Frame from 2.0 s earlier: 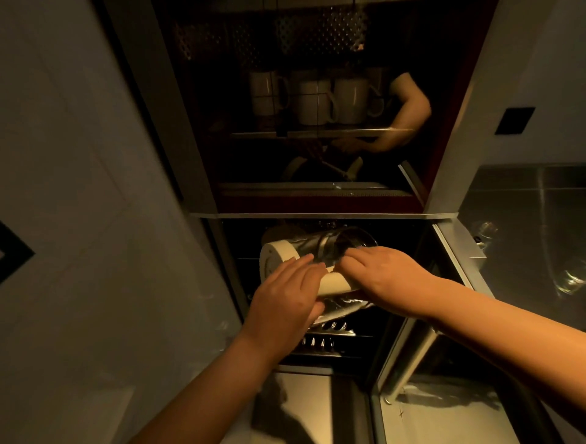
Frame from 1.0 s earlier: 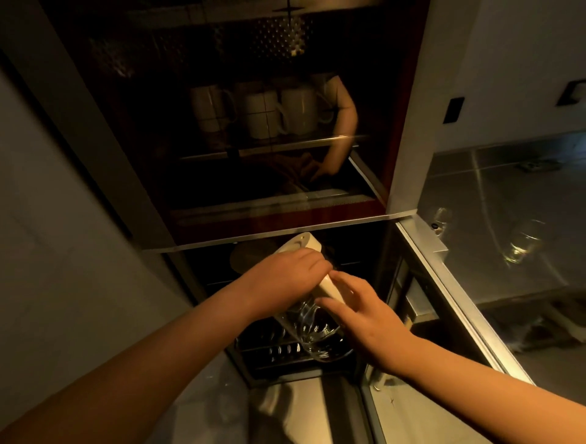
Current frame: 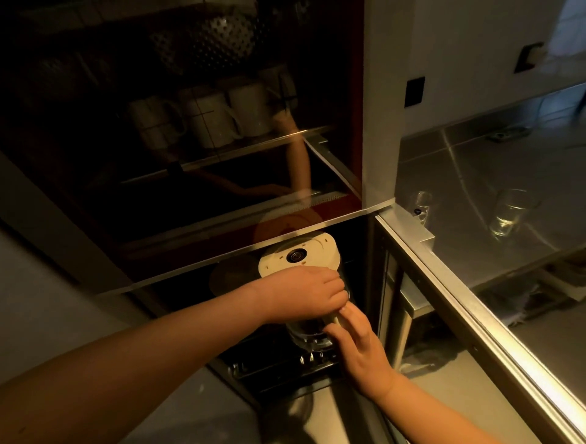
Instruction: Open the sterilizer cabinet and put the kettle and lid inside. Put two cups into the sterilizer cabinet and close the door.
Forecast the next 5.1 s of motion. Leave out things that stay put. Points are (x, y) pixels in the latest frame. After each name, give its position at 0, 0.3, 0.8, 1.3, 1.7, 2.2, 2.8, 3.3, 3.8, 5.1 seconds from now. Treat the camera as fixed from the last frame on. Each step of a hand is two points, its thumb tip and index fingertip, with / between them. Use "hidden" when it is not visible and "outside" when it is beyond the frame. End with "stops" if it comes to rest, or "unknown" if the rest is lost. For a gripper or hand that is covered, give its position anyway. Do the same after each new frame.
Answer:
glass kettle with cream handle and lid: (305, 293) (307, 279) (310, 272) (312, 270) (305, 262) (304, 262) (303, 261) (302, 260) (296, 260) (296, 260)
left hand: (322, 306)/(339, 297) (325, 300)/(341, 291) (333, 281)/(340, 277) (311, 279)/(327, 265) (322, 321)/(320, 271) (333, 298)/(318, 262) (328, 295)/(321, 262) (325, 295)/(321, 265) (324, 292)/(324, 254) (448, 201)/(420, 177)
right hand: (328, 325)/(322, 306) (316, 330)/(308, 310) (326, 300)/(323, 277) (323, 300)/(332, 273) (318, 293)/(328, 265) (315, 293)/(324, 268) (309, 294)/(326, 262) (308, 290)/(322, 263) (330, 286)/(324, 256) (512, 204)/(517, 184)

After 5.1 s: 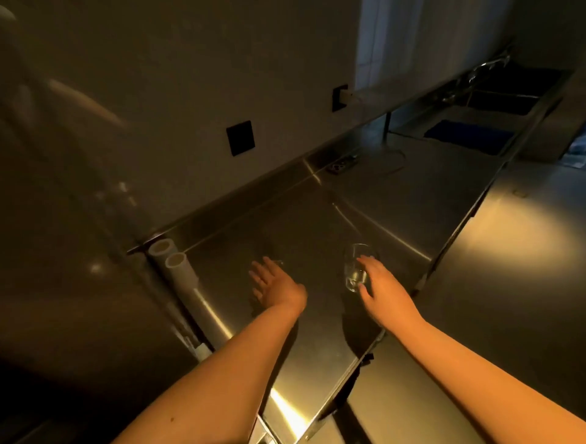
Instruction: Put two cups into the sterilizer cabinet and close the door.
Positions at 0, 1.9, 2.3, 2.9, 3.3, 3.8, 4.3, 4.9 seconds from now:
small glass cup with dark sticker: (276, 268) (338, 258) (353, 304) outside outside hidden hidden hidden
tall clear glass cup: (361, 267) (359, 213) (377, 249) hidden hidden hidden hidden hidden
left hand: (296, 282)/(261, 255) (354, 276)/(325, 229) (378, 348)/(341, 271) outside unknown
right hand: (357, 282)/(356, 254) (376, 241)/(360, 228) (410, 331)/(389, 302) unknown

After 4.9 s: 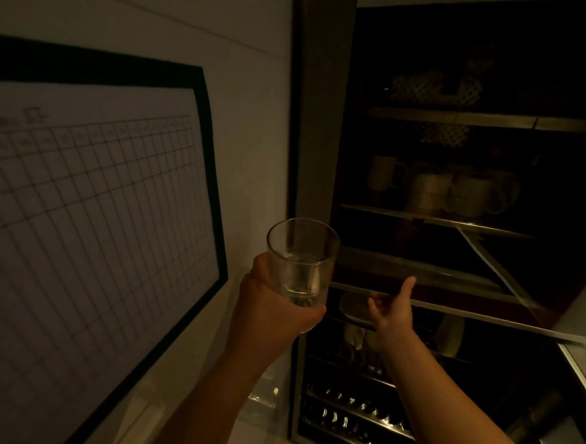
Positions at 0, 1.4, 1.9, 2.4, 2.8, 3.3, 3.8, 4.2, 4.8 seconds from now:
small glass cup with dark sticker: (298, 304) hidden (269, 335) (278, 313) (304, 293) (366, 295) (423, 257) (436, 225) (464, 149)
tall clear glass cup: (302, 259) hidden (268, 272) (262, 262) (302, 235) (368, 233) (449, 207) (462, 174) (523, 93)
upper sterilizer door with red control panel: (453, 160) (517, 167) (529, 179) (528, 249) outside outside stops
right hand: (409, 278)/(391, 287) (292, 201)/(301, 201) (222, 179)/(248, 149) (143, 100)/(197, 110) (260, 184)/(309, 173) (297, 256)/(371, 169) (420, 236)/(527, 117) (434, 193)/(529, 90) (502, 107)/(575, 35)

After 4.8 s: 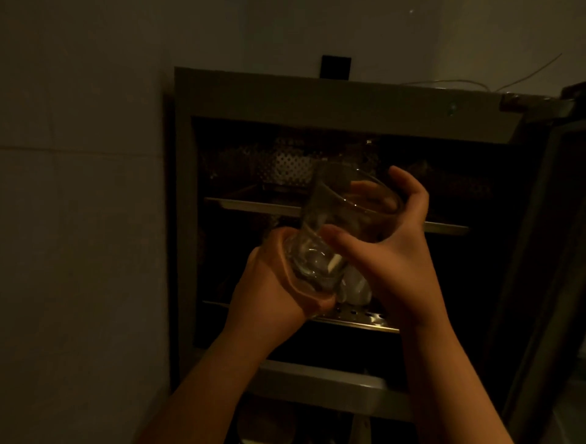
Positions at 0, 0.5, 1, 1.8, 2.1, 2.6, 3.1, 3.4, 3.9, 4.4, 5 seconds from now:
small glass cup with dark sticker: (311, 265) (303, 225) (311, 202) (313, 177) (311, 182) (327, 178) (333, 169) (326, 166) (319, 170) (323, 176) (322, 175)
tall clear glass cup: (346, 218) (376, 193) (396, 174) (417, 179) (417, 193) (423, 189) (435, 180) (427, 191) (423, 188) (423, 195) (410, 192)
left hand: (345, 296)/(317, 243) (331, 256)/(302, 199) (339, 226)/(303, 174) (344, 193)/(296, 139) (348, 184)/(294, 151) (360, 202)/(306, 155) (359, 200)/(319, 137) (355, 204)/(313, 153) (345, 199)/(305, 145) (345, 192)/(308, 129) (343, 195)/(320, 144)
right hand: (323, 237)/(384, 163) (344, 194)/(393, 143) (355, 156)/(408, 121) (365, 168)/(424, 139) (367, 181)/(397, 158) (382, 179)/(403, 148) (392, 162)/(418, 150) (389, 192)/(433, 175) (382, 199)/(444, 168) (380, 196)/(429, 146) (378, 194)/(412, 159)

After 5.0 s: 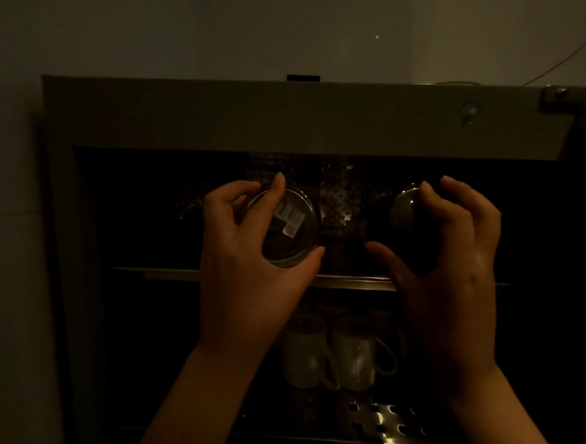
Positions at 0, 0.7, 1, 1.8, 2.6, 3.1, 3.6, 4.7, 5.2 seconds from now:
small glass cup with dark sticker: (286, 224) (292, 218) (288, 222) (286, 237) hidden hidden hidden hidden hidden
tall clear glass cup: (407, 224) (390, 221) (388, 224) (402, 225) (402, 225) hidden hidden hidden hidden
left hand: (320, 252)/(278, 177) (324, 224)/(292, 201) (317, 218)/(286, 212) (324, 290)/(298, 238) unknown
right hand: (375, 247)/(421, 190) (360, 222)/(391, 188) (363, 230)/(385, 198) (382, 289)/(392, 248) unknown

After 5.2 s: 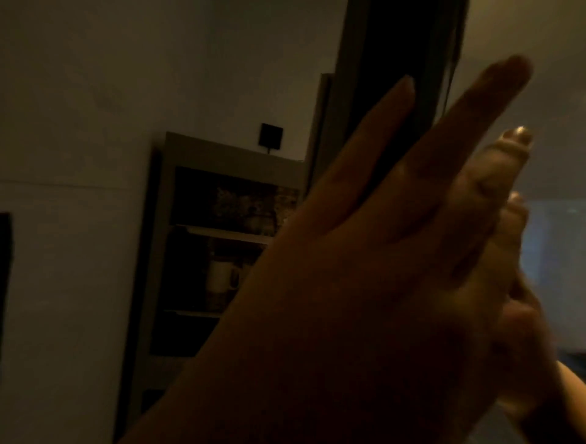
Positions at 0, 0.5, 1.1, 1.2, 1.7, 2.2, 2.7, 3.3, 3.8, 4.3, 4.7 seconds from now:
upper sterilizer door with red control panel: hidden hidden (276, 275) (270, 270) (263, 260) (265, 305) stops

